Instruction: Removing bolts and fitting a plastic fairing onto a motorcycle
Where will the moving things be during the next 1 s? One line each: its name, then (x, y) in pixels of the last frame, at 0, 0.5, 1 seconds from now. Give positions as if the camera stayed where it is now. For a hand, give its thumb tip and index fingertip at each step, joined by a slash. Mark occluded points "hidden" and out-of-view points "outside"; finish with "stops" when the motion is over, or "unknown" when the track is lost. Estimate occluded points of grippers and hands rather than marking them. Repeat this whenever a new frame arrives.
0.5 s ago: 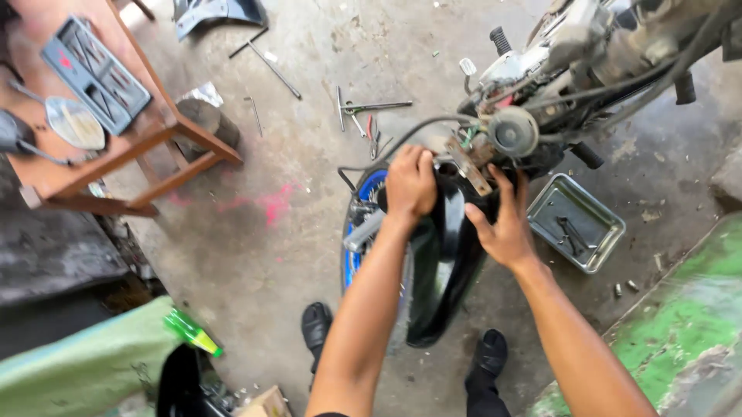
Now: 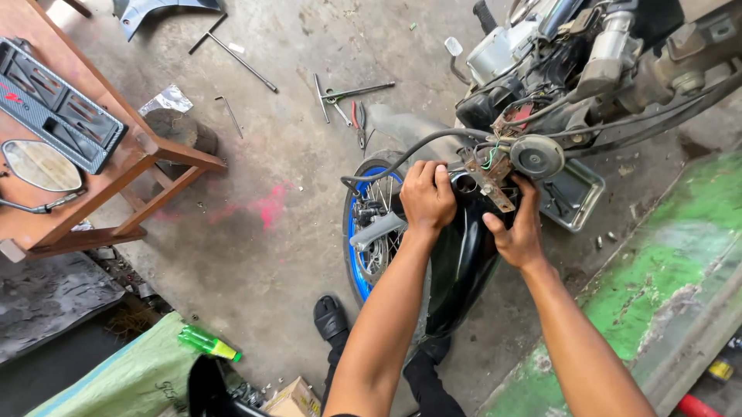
left hand: (442, 168)/(448, 168) (451, 197)/(429, 167) (454, 218)/(425, 176)
right hand: (482, 217)/(512, 176) (453, 215)/(518, 175) (458, 219)/(520, 175)

